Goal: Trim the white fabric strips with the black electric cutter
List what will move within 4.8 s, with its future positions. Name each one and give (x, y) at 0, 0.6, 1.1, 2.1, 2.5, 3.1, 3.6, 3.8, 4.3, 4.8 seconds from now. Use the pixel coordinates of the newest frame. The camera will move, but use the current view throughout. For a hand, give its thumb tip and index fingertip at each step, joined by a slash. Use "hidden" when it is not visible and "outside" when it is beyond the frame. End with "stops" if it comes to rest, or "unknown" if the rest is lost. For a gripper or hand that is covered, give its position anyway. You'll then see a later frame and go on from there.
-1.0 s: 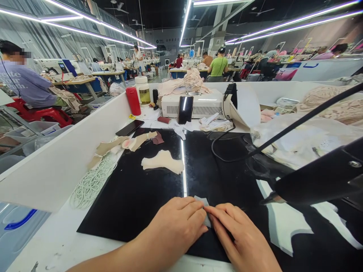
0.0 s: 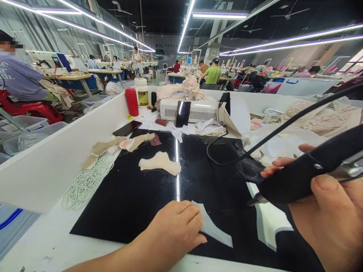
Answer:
black electric cutter: (315, 168) (263, 168) (262, 167) (253, 160) (262, 162) (356, 206) outside (360, 200) (338, 208) (356, 216)
translucent white fabric piece: (206, 222) (208, 223) (208, 223) (207, 223) (208, 223) (207, 222) (211, 224) (215, 227) (216, 230) (209, 224)
left hand: (210, 243)/(201, 218) (213, 248)/(200, 222) (212, 250)/(201, 222) (211, 245)/(201, 219) (214, 242)/(202, 221) (209, 238)/(204, 225) (210, 240)/(207, 226) (216, 237)/(211, 220) (219, 242)/(214, 229) (207, 234)/(207, 225)
right hand: (295, 165)/(291, 150) (239, 175)/(247, 160) (235, 167)/(246, 158) (227, 168)/(234, 155) (233, 169)/(240, 155) (309, 216)/(303, 186) (311, 214)/(306, 189) (296, 207)/(292, 191) (297, 218)/(287, 198) (300, 225)/(293, 203)

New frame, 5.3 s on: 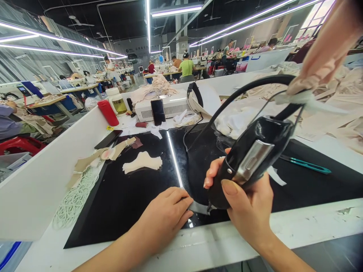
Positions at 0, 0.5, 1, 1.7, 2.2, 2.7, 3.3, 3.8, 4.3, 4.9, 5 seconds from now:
black electric cutter: (251, 159) (252, 157) (256, 158) (261, 154) (257, 155) (263, 161) (226, 160) (175, 165) (163, 175) stops
translucent white fabric piece: (194, 206) (189, 202) (189, 203) (183, 199) (183, 199) (184, 198) (183, 204) (173, 212) (169, 214) (174, 212) (174, 213)
left hand: (192, 210)/(194, 206) (192, 215)/(194, 210) (196, 219)/(195, 212) (208, 228)/(205, 214) (210, 228)/(208, 213) (210, 227)/(207, 214) (172, 218)/(173, 204) (167, 219)/(165, 216) (155, 209)/(163, 208) (167, 219)/(166, 210) (164, 217)/(166, 210)
right hand: (221, 176)/(225, 163) (219, 175)/(225, 162) (223, 176)/(229, 164) (228, 171)/(237, 165) (222, 172)/(233, 166) (229, 178)/(237, 160) (198, 175)/(209, 158) (152, 175)/(172, 158) (143, 182)/(167, 159) stops

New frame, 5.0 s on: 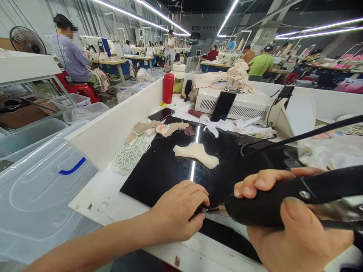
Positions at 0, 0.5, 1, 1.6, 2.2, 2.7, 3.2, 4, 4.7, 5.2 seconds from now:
black electric cutter: (309, 200) (309, 204) outside outside (344, 198) (338, 209) (316, 220) outside outside outside
translucent white fabric piece: (218, 220) (216, 218) (227, 220) (228, 220) (229, 222) (229, 224) (225, 224) (222, 206) (213, 195) (208, 197)
left hand: (203, 215)/(207, 210) (197, 210)/(206, 210) (194, 206)/(202, 219) (209, 231)/(229, 209) (209, 246)/(231, 212) (210, 246)/(234, 215) (212, 241)/(236, 214) (208, 199)/(203, 201) (219, 214)/(221, 205) (217, 232)/(223, 197)
right hand: (273, 189)/(290, 174) (273, 196)/(286, 180) (325, 190)/(340, 175) (310, 184)/(324, 177) (300, 183)/(318, 176) (304, 197)/(318, 183) (302, 214)/(318, 190) (338, 195)/outside (306, 172)/(327, 169) (289, 165)/(307, 166)

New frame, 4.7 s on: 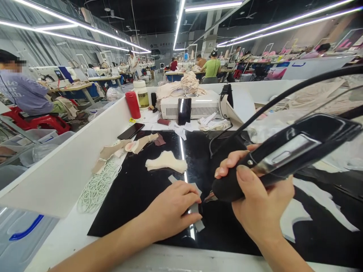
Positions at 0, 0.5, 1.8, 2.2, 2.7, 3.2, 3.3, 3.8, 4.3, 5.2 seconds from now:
black electric cutter: (281, 157) (264, 153) (249, 170) (245, 194) (263, 191) (277, 181) (269, 181) (246, 187) (252, 195) (258, 192)
translucent white fabric piece: (193, 199) (189, 204) (192, 209) (194, 208) (198, 200) (201, 216) (202, 216) (199, 220) (201, 217) (209, 206)
left hand: (201, 217)/(201, 207) (203, 239)/(202, 198) (200, 236)/(208, 201) (199, 234)/(209, 201) (195, 216)/(199, 205) (197, 212)/(201, 215) (197, 216)/(200, 215) (200, 224)/(203, 217) (200, 222)/(204, 216) (200, 238)/(207, 223)
right hand: (232, 162)/(249, 153) (221, 160)/(237, 155) (217, 172)/(233, 159) (225, 194)/(239, 170) (234, 184)/(253, 168) (252, 173)/(275, 158) (246, 175)/(267, 160) (222, 185)/(243, 167) (226, 188)/(247, 170) (228, 184)/(249, 170)

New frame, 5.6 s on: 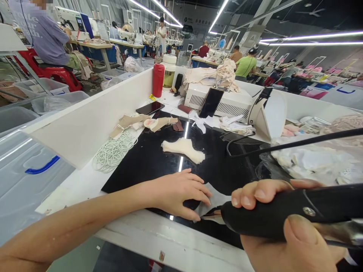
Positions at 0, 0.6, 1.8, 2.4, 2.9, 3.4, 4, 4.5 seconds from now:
black electric cutter: (306, 215) (333, 206) (345, 196) (349, 195) (347, 181) (338, 176) stops
translucent white fabric piece: (213, 199) (208, 204) (208, 200) (207, 200) (203, 199) (201, 202) (189, 159) (184, 145)
left hand: (199, 222)/(210, 214) (209, 224)/(210, 213) (203, 220)/(211, 213) (202, 219)/(209, 213) (195, 189)/(202, 185) (198, 192)/(197, 193) (191, 162)/(190, 151) (183, 140)/(185, 132)
right hand: (285, 202)/(293, 188) (313, 186)/(340, 180) (298, 179)/(324, 178) (301, 179)/(329, 181) (338, 181)/(323, 176) (256, 189)/(257, 182) (203, 162)/(200, 167) (193, 144)/(190, 150)

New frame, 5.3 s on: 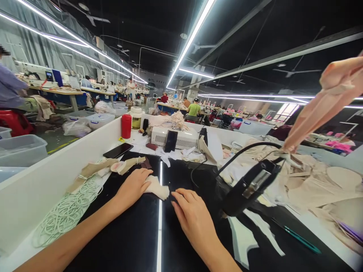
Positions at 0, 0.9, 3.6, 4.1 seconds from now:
translucent white fabric piece: hidden (237, 233) (181, 243) (177, 239)
left hand: (148, 181)/(153, 174) (217, 259)/(221, 260) (184, 229)/(178, 227) (174, 225)/(170, 225)
right hand: (176, 203)/(169, 197) (237, 242)/(227, 248) unknown

